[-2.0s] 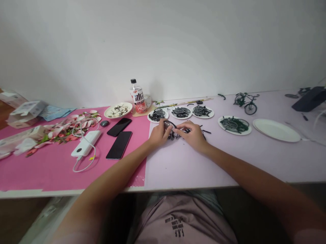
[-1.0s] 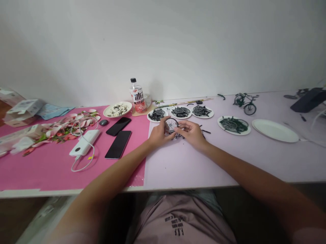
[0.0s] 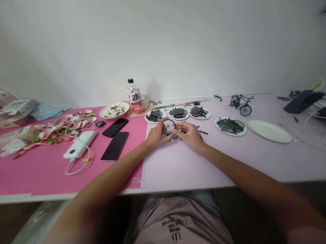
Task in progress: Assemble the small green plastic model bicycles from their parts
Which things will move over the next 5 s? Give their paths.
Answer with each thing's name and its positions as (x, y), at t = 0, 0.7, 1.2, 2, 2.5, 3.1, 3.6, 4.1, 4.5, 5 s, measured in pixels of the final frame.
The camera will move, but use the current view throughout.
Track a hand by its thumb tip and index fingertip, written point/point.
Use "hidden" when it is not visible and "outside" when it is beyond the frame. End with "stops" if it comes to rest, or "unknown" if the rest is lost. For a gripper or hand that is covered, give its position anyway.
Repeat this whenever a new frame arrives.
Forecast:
left hand: (173, 134)/(168, 118) (175, 133)/(168, 118) (173, 134)/(168, 118) (176, 136)/(169, 116) (159, 133)/(169, 130) (166, 134)/(169, 134) (166, 130)/(166, 130) (165, 134)/(168, 135) (161, 122)/(164, 121) (169, 122)/(167, 124)
right hand: (172, 130)/(174, 126) (175, 125)/(173, 126) (175, 129)/(172, 130) (174, 126)/(175, 130) (178, 122)/(178, 125) stops

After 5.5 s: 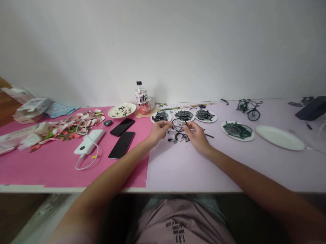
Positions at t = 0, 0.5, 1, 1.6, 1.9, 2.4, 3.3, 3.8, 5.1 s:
left hand: (173, 124)/(172, 126) (175, 126)/(173, 127) (177, 128)/(175, 128) (177, 128)/(175, 129) (178, 129)/(176, 119) (180, 137)/(177, 122) stops

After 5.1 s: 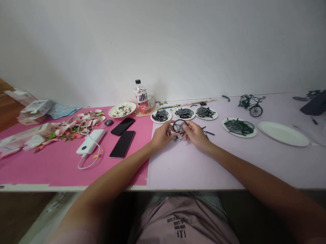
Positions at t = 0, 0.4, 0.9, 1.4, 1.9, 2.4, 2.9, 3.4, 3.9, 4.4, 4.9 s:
small spoked model bicycle wheel: (180, 127) (179, 127) (179, 128) (179, 129) (179, 130) (178, 133) (162, 119) (158, 128) (161, 129) (159, 129) (158, 129)
left hand: (181, 135)/(175, 122) (180, 136)/(176, 120) (177, 134)/(176, 121) (181, 137)/(176, 122) (182, 139)/(177, 122) (183, 141)/(180, 124) (166, 123)/(161, 119) (163, 129)/(156, 127) (165, 131)/(159, 128) (162, 128)/(159, 127) (162, 127)/(158, 128)
right hand: (182, 124)/(182, 127) (181, 125)/(180, 126) (181, 126)/(180, 126) (181, 125)/(181, 128) (180, 127)/(178, 127) (180, 127)/(178, 132) (198, 119)/(198, 121) (190, 126)/(186, 128) unknown

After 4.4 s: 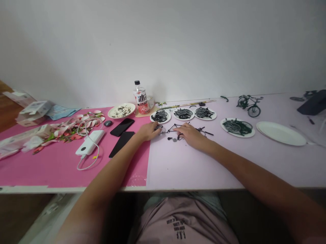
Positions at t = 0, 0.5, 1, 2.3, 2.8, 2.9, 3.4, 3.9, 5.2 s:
small spoked model bicycle wheel: hidden hidden hidden (201, 135) (190, 131) (186, 132) (178, 132) (177, 129) (177, 131)
curved black plastic bicycle part: (179, 136) (180, 136) (184, 129) (203, 130) (196, 126) (191, 127) (185, 125) (186, 125) hidden
left hand: (161, 129)/(158, 128) (161, 128)/(158, 129) (160, 128)/(159, 127) (158, 127)/(159, 126) (162, 123)/(159, 124) (166, 125)/(163, 124) (178, 132)/(177, 125) (177, 131)/(175, 127) (179, 135)/(177, 126)
right hand: (181, 134)/(171, 132) (179, 136)/(178, 140) (185, 129)/(178, 130) (196, 139)/(202, 136) (186, 131)/(191, 131) (183, 132)/(187, 133) (180, 131)/(178, 125) (183, 124)/(178, 124) (180, 130)/(178, 124)

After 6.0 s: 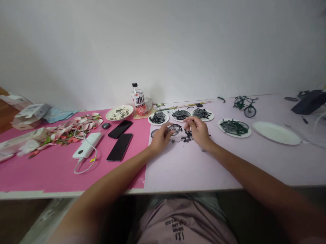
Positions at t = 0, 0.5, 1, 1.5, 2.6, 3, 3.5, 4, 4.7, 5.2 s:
left hand: (173, 131)/(172, 125) (174, 132)/(173, 125) (174, 133)/(175, 125) (172, 132)/(173, 126) (172, 132)/(173, 126) (173, 132)/(171, 126) (174, 133)/(172, 127) (174, 132)/(172, 127) (172, 136)/(178, 129) (171, 136)/(177, 130)
right hand: (187, 119)/(183, 122) (178, 128)/(178, 128) (177, 128)/(178, 130) (176, 130)/(177, 131) (182, 131)/(179, 123) (182, 129)/(180, 119) (180, 129)/(178, 120) (178, 130)/(175, 128) (178, 132)/(173, 131) (177, 132)/(173, 132)

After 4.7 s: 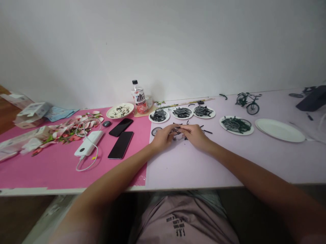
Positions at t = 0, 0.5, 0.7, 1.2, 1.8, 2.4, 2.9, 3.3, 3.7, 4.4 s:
left hand: (173, 134)/(178, 127) (172, 134)/(178, 128) (173, 132)/(177, 125) (173, 129)/(172, 122) (179, 137)/(175, 122) (179, 137)/(175, 123) (178, 138)/(174, 119) (179, 140)/(178, 122) (178, 136)/(175, 120) (177, 132)/(172, 116)
right hand: (179, 130)/(174, 129) (178, 130)/(173, 130) (180, 128)/(174, 129) (178, 129)/(181, 136) (178, 130)/(183, 137) (177, 130)/(182, 138) (177, 130)/(180, 137) (177, 132)/(179, 138) (185, 123)/(184, 128) (199, 129)/(190, 126)

